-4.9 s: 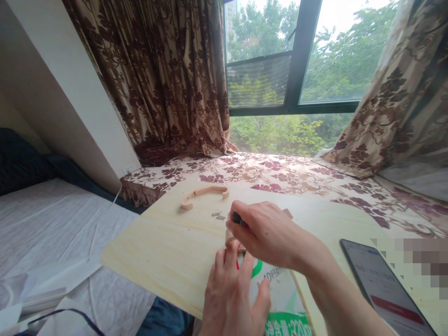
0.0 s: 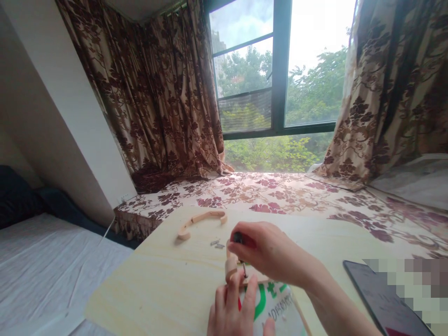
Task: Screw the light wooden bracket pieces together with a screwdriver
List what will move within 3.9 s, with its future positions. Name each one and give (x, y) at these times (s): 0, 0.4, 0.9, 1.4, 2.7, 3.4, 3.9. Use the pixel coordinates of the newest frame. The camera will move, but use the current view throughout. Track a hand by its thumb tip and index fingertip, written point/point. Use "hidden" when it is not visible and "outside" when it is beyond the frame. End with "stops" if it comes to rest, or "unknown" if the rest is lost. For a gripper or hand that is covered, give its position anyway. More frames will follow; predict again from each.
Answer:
right hand: (233, 247)/(238, 252) (237, 245)/(241, 248) (236, 240)/(245, 248) (237, 240)/(245, 246) (237, 238)/(245, 244) (237, 238)/(247, 244) (240, 233)/(247, 239)

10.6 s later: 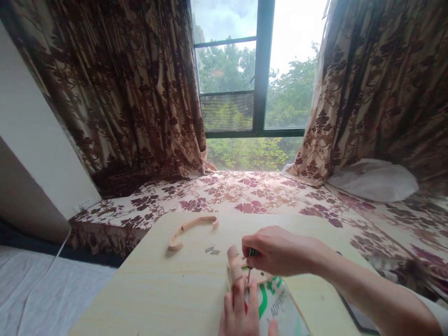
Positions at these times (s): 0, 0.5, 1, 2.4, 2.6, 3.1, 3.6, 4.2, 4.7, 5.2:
right hand: (254, 259)/(251, 262) (249, 258)/(248, 259) (246, 256)/(250, 261) (249, 257)/(250, 261) (247, 251)/(251, 252) (245, 248)/(251, 249) (245, 255)/(250, 257) (250, 256)/(255, 257) (251, 255)/(257, 261) (250, 257)/(256, 264)

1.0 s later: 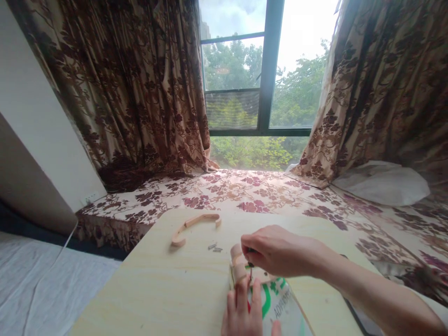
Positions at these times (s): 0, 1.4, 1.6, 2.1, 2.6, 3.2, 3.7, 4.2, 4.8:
right hand: (250, 254)/(254, 259) (253, 255)/(253, 259) (250, 249)/(255, 251) (249, 246)/(254, 247) (249, 253)/(254, 255) (254, 254)/(258, 256) (255, 253)/(260, 260) (253, 255)/(260, 262) (253, 255)/(256, 258)

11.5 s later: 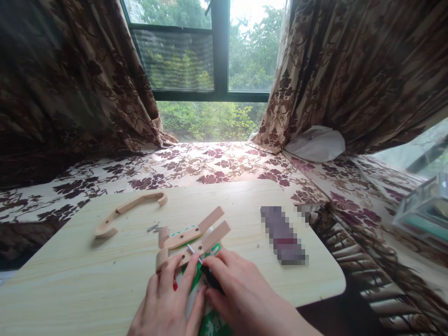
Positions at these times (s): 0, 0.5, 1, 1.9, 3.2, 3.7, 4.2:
small black and red screwdriver: (206, 272) (208, 232) (175, 252) (175, 248) (172, 257) (178, 265) (176, 268)
left hand: (192, 286)/(197, 258) (194, 304)/(190, 271) (195, 303)/(191, 270) (194, 302)/(188, 272) (194, 303)/(188, 272) (194, 303)/(187, 272) (192, 305)/(183, 278)
right hand: (212, 292)/(200, 277) (215, 233)/(212, 237) (182, 249)/(192, 255) (180, 249)/(178, 252) (164, 249)/(174, 244) (169, 251)/(176, 250) (171, 255)/(172, 255)

